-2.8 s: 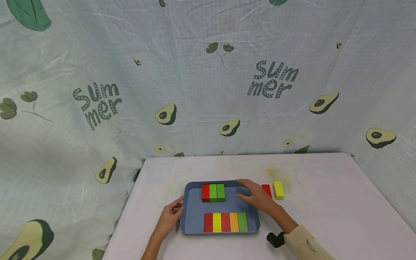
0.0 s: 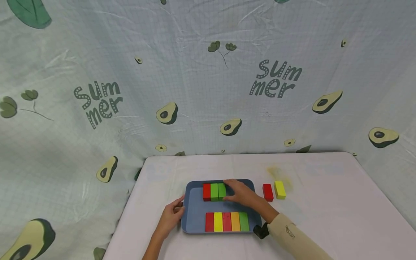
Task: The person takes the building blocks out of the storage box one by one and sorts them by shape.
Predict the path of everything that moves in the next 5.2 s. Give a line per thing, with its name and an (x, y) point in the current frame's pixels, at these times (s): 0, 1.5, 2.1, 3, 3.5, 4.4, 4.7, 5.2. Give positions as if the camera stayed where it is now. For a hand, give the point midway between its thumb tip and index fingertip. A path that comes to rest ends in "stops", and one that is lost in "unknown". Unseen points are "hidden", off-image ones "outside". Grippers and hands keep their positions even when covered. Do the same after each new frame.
green wooden block: (222, 191) (222, 192) (222, 192) (223, 193) (227, 194) (235, 190) (239, 189) (244, 187)
right hand: (220, 191) (220, 192) (220, 192) (222, 194) (226, 194) (234, 190) (237, 189) (243, 186)

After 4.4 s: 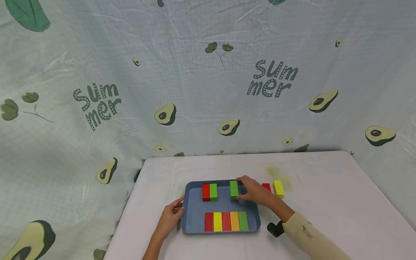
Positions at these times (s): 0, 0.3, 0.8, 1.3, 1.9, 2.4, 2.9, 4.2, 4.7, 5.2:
green wooden block: (234, 189) (238, 188) (243, 186) (248, 185) (254, 182) (261, 181) (272, 179) (293, 180) (292, 187) (290, 186)
right hand: (233, 189) (236, 188) (242, 186) (246, 184) (253, 183) (260, 181) (271, 179) (292, 180) (291, 186) (288, 187)

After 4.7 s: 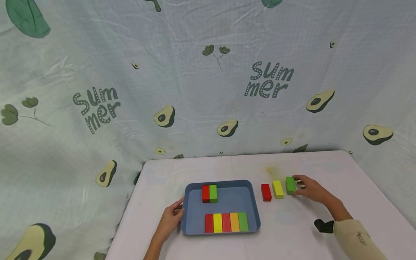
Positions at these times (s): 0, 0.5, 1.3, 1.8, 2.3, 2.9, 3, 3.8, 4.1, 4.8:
right hand: (290, 185) (287, 186) (288, 188) (286, 178) (273, 175) (257, 175) (254, 175) (237, 183) (233, 184) (225, 186)

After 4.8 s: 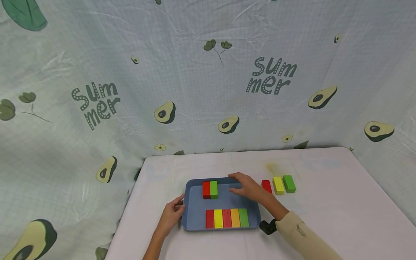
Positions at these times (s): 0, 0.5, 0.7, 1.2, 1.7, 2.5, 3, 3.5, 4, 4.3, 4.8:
green wooden block: (214, 189) (214, 189) (214, 189) (214, 189) (214, 189) (214, 189) (214, 191) (215, 192) (216, 192) (220, 191) (226, 189)
right hand: (226, 184) (223, 186) (221, 187) (218, 189) (214, 188) (214, 190) (213, 191) (213, 192) (214, 193) (218, 191) (224, 189)

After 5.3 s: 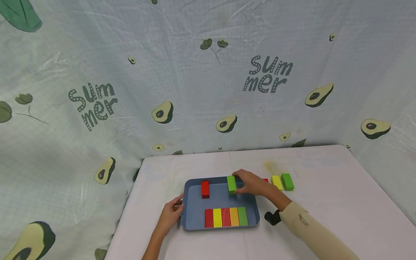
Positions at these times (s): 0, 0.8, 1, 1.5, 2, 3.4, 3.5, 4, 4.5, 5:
green wooden block: (231, 185) (240, 182) (242, 181) (248, 178) (256, 176) (284, 173) (286, 172) (297, 173) (297, 178) (298, 179)
right hand: (230, 184) (239, 181) (241, 181) (246, 178) (255, 175) (283, 171) (285, 171) (294, 172) (295, 177) (296, 178)

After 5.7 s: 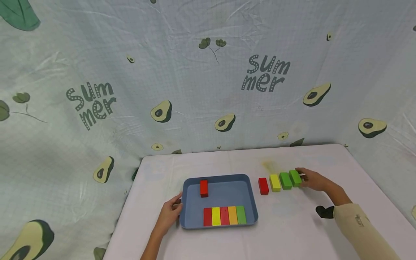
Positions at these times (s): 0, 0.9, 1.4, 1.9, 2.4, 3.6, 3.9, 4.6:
right hand: (294, 178) (281, 169) (263, 167) (247, 170) (236, 173) (218, 180) (215, 182) (210, 182)

